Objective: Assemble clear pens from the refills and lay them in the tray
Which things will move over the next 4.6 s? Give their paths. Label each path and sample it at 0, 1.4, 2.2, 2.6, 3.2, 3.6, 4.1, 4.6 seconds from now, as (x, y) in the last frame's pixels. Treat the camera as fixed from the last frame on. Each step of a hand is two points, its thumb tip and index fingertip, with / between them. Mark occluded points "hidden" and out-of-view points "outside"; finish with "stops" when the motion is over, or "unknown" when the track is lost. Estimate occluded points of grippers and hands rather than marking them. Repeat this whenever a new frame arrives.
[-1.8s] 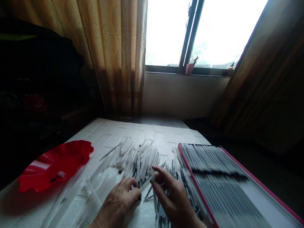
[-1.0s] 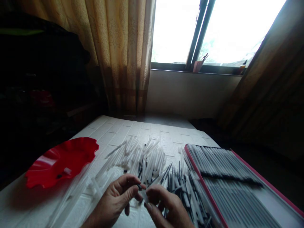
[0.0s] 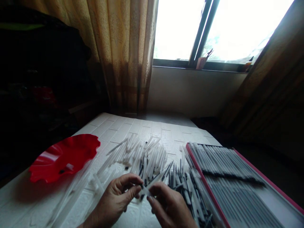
clear pen: (146, 191) (147, 191) (146, 190) (146, 190) (146, 192) (145, 191) (146, 192) (155, 193)
left hand: (142, 187)/(142, 184) (141, 185)/(141, 183) (141, 186)/(141, 184) (141, 187)/(142, 184) (141, 190)/(142, 186) (142, 186)/(139, 193) (141, 189)/(144, 188) (143, 196)/(147, 194)
right hand: (150, 198)/(149, 199) (148, 201)/(149, 195) (149, 197)/(145, 185) (150, 194)/(145, 194) (149, 195)/(146, 203) (150, 195)/(147, 197) (153, 197)/(150, 199) (179, 184)/(173, 181)

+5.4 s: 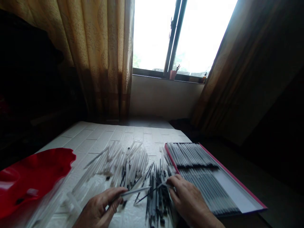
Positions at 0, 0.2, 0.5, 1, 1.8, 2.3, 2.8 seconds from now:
clear pen: (134, 191) (135, 192) (136, 192) (136, 194) (138, 201) (138, 205) (139, 204)
small clear pen cap: (166, 184) (166, 178) (157, 190) (153, 193) hidden hidden hidden
left hand: (122, 199)/(129, 192) (121, 200)/(130, 193) (121, 200)/(129, 193) (120, 200)/(128, 194) (124, 206)/(131, 204) (129, 207)/(133, 210) (128, 207)/(131, 210)
right hand: (172, 188)/(167, 188) (171, 179)/(165, 176) (161, 189)/(157, 189) (156, 196)/(151, 193) (155, 201)/(148, 200) (152, 203)/(148, 206) (152, 203)/(147, 206)

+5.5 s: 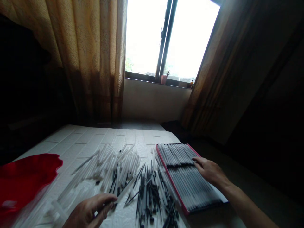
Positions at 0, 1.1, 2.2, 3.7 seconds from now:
clear pen barrel: hidden hidden (101, 200) (123, 193)
black pen refill: hidden hidden (134, 198) (132, 177)
right hand: (195, 163)/(190, 160) (125, 194)/(124, 196) (140, 192)/(137, 194) (143, 168)/(135, 164)

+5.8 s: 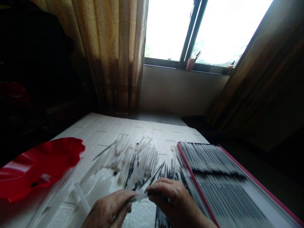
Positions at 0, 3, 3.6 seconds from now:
clear pen barrel: (139, 197) (141, 199) (127, 181)
left hand: (130, 208)/(141, 200) (131, 206)/(140, 200) (123, 187)/(132, 183)
right hand: (150, 196)/(144, 195) (150, 200)/(153, 208) (149, 194)/(147, 199)

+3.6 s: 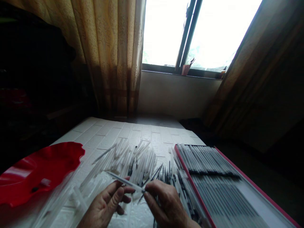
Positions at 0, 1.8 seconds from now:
clear pen barrel: (126, 182) (138, 193)
right hand: (147, 193)/(146, 198) (149, 180)/(148, 182)

